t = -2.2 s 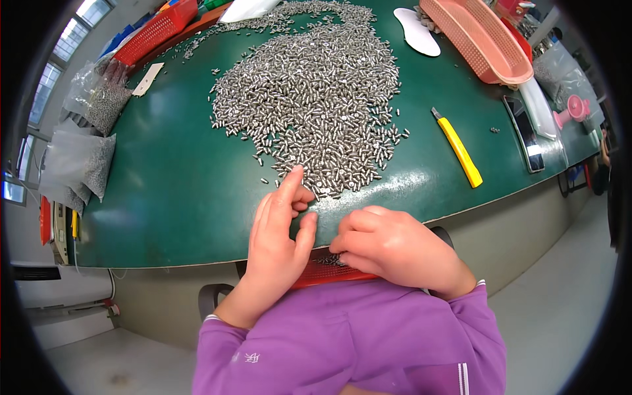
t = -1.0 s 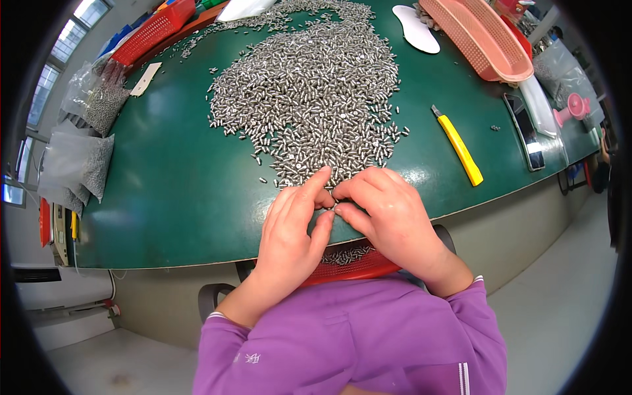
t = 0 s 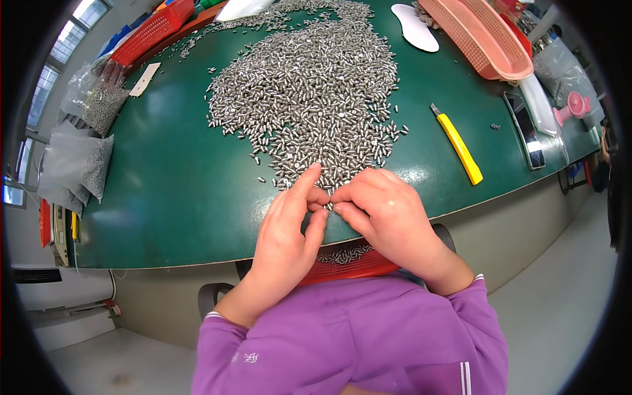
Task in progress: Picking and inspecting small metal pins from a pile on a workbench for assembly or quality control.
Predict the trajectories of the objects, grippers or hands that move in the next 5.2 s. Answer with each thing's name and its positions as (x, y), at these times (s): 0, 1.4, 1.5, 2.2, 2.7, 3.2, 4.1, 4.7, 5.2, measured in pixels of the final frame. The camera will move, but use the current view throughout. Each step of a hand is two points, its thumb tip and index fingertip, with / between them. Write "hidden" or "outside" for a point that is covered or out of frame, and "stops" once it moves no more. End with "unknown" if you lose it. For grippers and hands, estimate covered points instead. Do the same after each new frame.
left hand: (319, 212)/(318, 163) (295, 214)/(265, 152) (297, 214)/(270, 152) (315, 212)/(310, 158) (315, 212)/(308, 160) (315, 213)/(311, 160) (316, 216)/(311, 163) (319, 215)/(318, 167) (319, 221)/(316, 170)
right hand: (341, 205)/(340, 198) (330, 221)/(327, 207) (332, 229)/(329, 218) (341, 209)/(339, 197) (340, 210)/(337, 198) (342, 212)/(344, 204) (344, 214)/(348, 207) (339, 213)/(342, 206) (337, 217)/(343, 209)

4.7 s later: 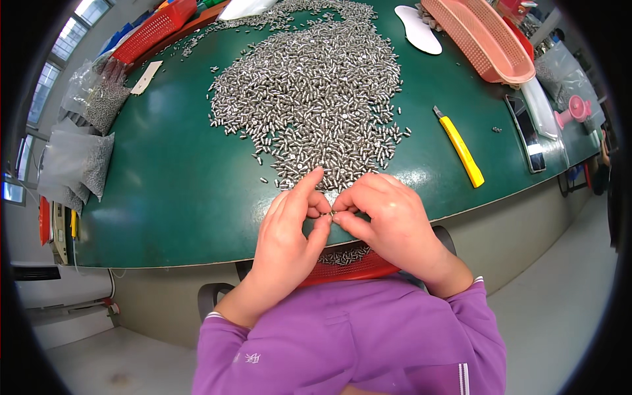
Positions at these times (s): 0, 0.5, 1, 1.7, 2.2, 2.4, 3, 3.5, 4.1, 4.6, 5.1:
small bunch of metal pins: hidden hidden hidden hidden hidden (345, 190) (335, 205) (335, 210) stops
right hand: (342, 215)/(345, 207) (340, 218)/(346, 210) (344, 222)/(349, 213) (333, 226)/(333, 207) (349, 255)/(349, 244) (365, 204)/(365, 192) (355, 210)/(352, 199) (349, 215)/(351, 207) (345, 219)/(344, 204) (348, 217)/(345, 201) (352, 217)/(349, 207)

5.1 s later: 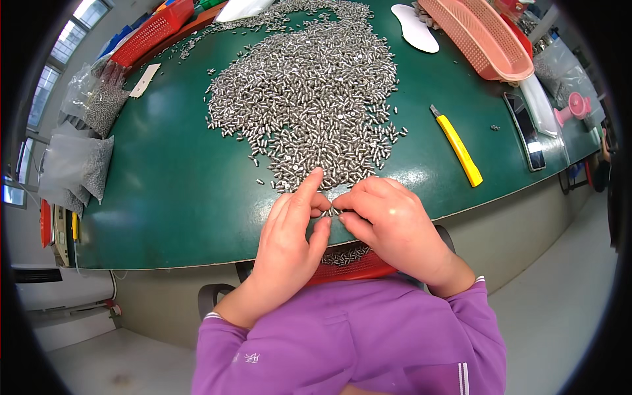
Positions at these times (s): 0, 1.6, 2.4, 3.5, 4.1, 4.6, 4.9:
left hand: (323, 221)/(319, 167) (302, 223)/(294, 166) (306, 223)/(305, 169) (324, 209)/(316, 156) unknown
right hand: (348, 218)/(346, 207) (345, 225)/(340, 204) (345, 226)/(343, 212) (359, 202)/(356, 183) (349, 208)/(344, 191) (345, 211)/(347, 201) (347, 211)/(351, 202)

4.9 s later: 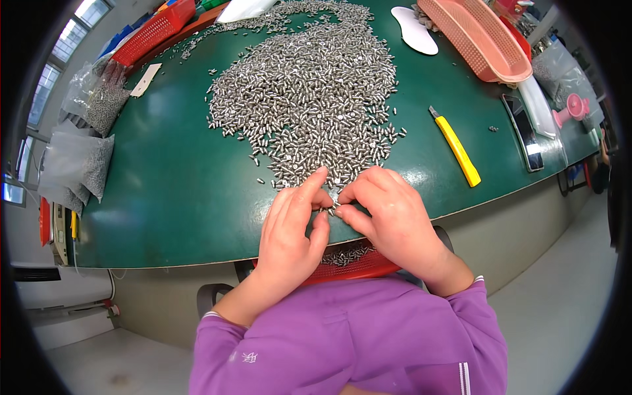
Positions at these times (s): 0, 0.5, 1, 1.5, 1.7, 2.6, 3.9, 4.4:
left hand: (320, 214)/(323, 166) (320, 217)/(316, 163) (321, 219)/(330, 173) (320, 216)/(323, 170) (319, 216)/(319, 166) (311, 217)/(309, 163) (317, 220)/(317, 162) (316, 221)/(316, 164)
right hand: (346, 210)/(350, 202) (341, 217)/(339, 206) (345, 219)/(342, 208) (342, 217)/(339, 207) (344, 212)/(344, 203) (339, 217)/(337, 211) (338, 224)/(341, 210) (338, 223)/(341, 212)

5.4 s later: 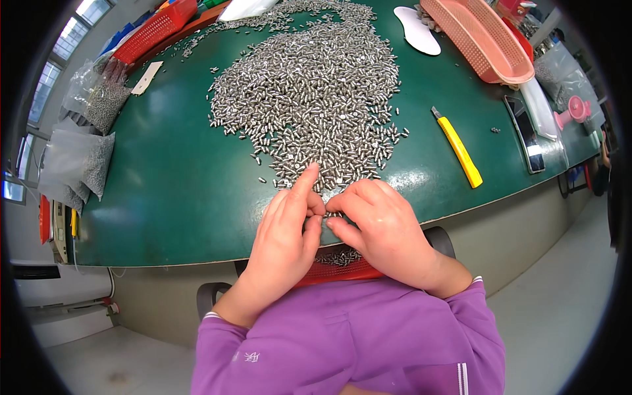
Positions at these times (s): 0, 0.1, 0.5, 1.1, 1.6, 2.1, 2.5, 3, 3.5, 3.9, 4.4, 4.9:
left hand: (313, 218)/(315, 162) (311, 217)/(318, 164) (314, 218)/(313, 162) (318, 226)/(316, 166) (319, 226)/(310, 162) (321, 226)/(315, 162) (322, 223)/(317, 163) (320, 223)/(320, 170) (319, 229)/(317, 172) (292, 223)/(278, 162) (315, 212)/(298, 156) (321, 214)/(314, 158)
right hand: (336, 224)/(335, 209) (337, 224)/(336, 209) (345, 225)/(342, 208) (340, 220)/(339, 207) (347, 220)/(344, 205) (346, 221)/(347, 210) (342, 219)/(349, 211) (340, 222)/(346, 213) (342, 223)/(346, 213) (328, 236)/(323, 213) (351, 225)/(349, 213) (348, 210)/(347, 198)

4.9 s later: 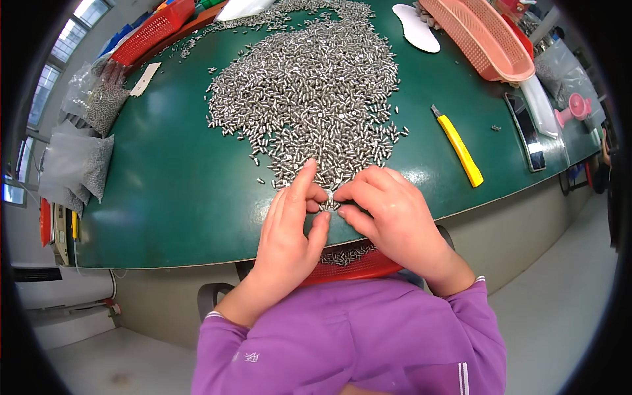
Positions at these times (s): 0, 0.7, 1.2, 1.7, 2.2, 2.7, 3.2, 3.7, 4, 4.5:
small bunch of metal pins: (330, 204) (327, 206) (323, 207) (326, 210) (329, 211) (323, 210) stops
left hand: (321, 215)/(313, 159) (320, 214)/(318, 161) (316, 213)/(316, 164) (317, 214)/(319, 168) (317, 220)/(320, 170) (313, 218)/(313, 165) (313, 220)/(311, 165) (314, 220)/(314, 165) (312, 219)/(312, 165) (313, 218)/(309, 162)
right hand: (347, 210)/(346, 199) (349, 208)/(354, 200) (337, 212)/(335, 199) (338, 217)/(340, 210) (342, 214)/(344, 207) (340, 219)/(337, 204) (336, 217)/(336, 206) (332, 222)/(339, 216) (336, 217)/(344, 213) (336, 215)/(343, 210)

